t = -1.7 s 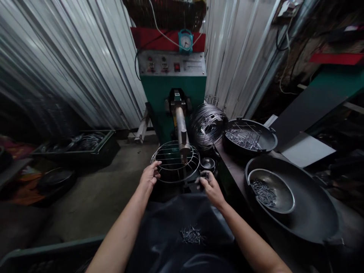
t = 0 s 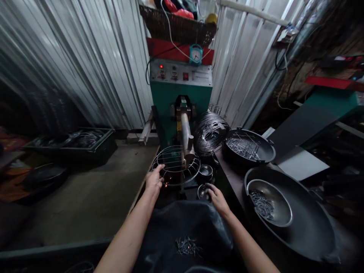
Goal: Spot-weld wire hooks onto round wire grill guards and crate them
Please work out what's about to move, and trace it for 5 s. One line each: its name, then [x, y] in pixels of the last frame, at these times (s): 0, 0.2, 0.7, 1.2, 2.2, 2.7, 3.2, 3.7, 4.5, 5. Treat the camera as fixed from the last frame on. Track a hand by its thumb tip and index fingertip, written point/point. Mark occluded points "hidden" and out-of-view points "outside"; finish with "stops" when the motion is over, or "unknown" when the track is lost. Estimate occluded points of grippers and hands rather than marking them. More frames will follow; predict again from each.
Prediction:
left hand: [165, 165]/[159, 170] [161, 166]/[157, 173] [162, 164]/[157, 168] [161, 168]/[153, 171] [166, 165]/[157, 169] [167, 162]/[159, 167] [160, 158]/[159, 165] [161, 165]/[154, 169] stops
right hand: [207, 189]/[204, 185] [212, 208]/[209, 202] [214, 205]/[213, 206] [206, 212]/[206, 214] [187, 179]/[187, 179] [188, 174]/[188, 175] [209, 188]/[206, 186] unknown

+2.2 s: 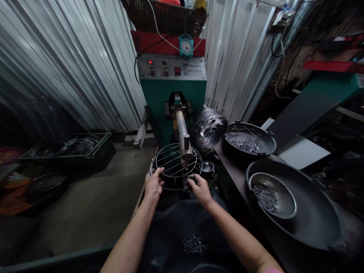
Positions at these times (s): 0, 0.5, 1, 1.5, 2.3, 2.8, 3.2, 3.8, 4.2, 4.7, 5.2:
left hand: [164, 167]/[156, 172] [165, 163]/[158, 169] [158, 160]/[158, 167] [160, 167]/[153, 171] [161, 171]/[155, 175] [161, 169]/[155, 173] [161, 168]/[156, 171] [162, 166]/[158, 170] [162, 169]/[158, 174] [159, 164]/[155, 167] [160, 173]/[153, 177]
right hand: [187, 179]/[187, 180] [188, 174]/[188, 175] [211, 186]/[207, 184] unknown

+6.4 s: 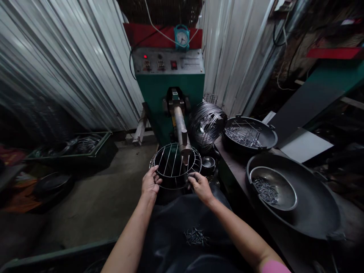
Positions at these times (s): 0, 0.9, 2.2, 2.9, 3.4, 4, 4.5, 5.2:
left hand: [159, 166]/[153, 172] [160, 160]/[154, 167] [144, 189]/[150, 190] [147, 196]/[145, 194] [146, 197]/[144, 194] [143, 199]/[143, 195] [146, 197]/[145, 194] [146, 196]/[146, 193]
right hand: [189, 177]/[187, 177] [189, 169]/[188, 170] [209, 214]/[207, 212] [201, 233]/[195, 225] [208, 219]/[205, 218] [203, 238]/[201, 236] [202, 226]/[202, 226] [199, 238]/[198, 241]

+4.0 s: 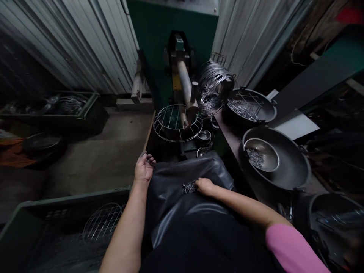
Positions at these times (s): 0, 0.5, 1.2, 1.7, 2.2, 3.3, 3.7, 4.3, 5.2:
small bent wire hook: hidden hidden hidden [196, 175] [197, 182] [203, 165] [210, 168] [210, 173] [199, 137]
left hand: [147, 155]/[146, 153] [149, 154]/[148, 152] [149, 154]/[148, 152] [177, 163]/[177, 158] [195, 183]/[197, 182] [174, 148]/[169, 142] [161, 120]/[159, 123] [162, 120]/[160, 123] unknown
right hand: [199, 188]/[197, 187] [199, 180]/[198, 181] [196, 189]/[194, 191] [198, 178]/[197, 181] [199, 186]/[198, 189] [204, 168]/[201, 169] [211, 171]/[207, 168] [213, 174]/[210, 171] [201, 139]/[198, 139]

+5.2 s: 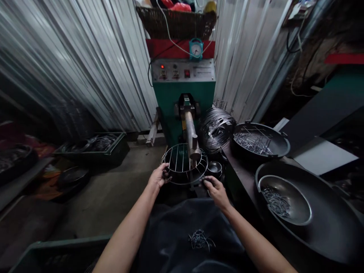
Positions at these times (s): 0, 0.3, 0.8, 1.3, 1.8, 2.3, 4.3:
small bent wire hook: [203, 180] [194, 179] [194, 178] [195, 174] [196, 173] hidden hidden
right hand: [205, 183]/[202, 182] [194, 180]/[192, 180] [196, 178]/[194, 178] [196, 174]/[195, 174] [197, 172]/[196, 172] unknown

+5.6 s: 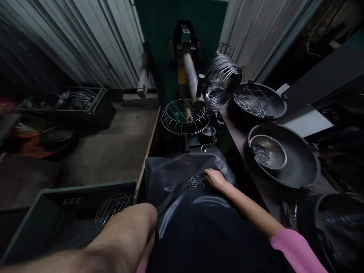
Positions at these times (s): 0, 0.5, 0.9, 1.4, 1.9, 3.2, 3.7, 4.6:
right hand: [207, 175]/[204, 174] [197, 184]/[198, 181] [207, 183]/[203, 182] [222, 171]/[216, 172] [219, 164]/[216, 165] [196, 131]/[194, 132] [197, 130]/[194, 130] [197, 126]/[195, 127]

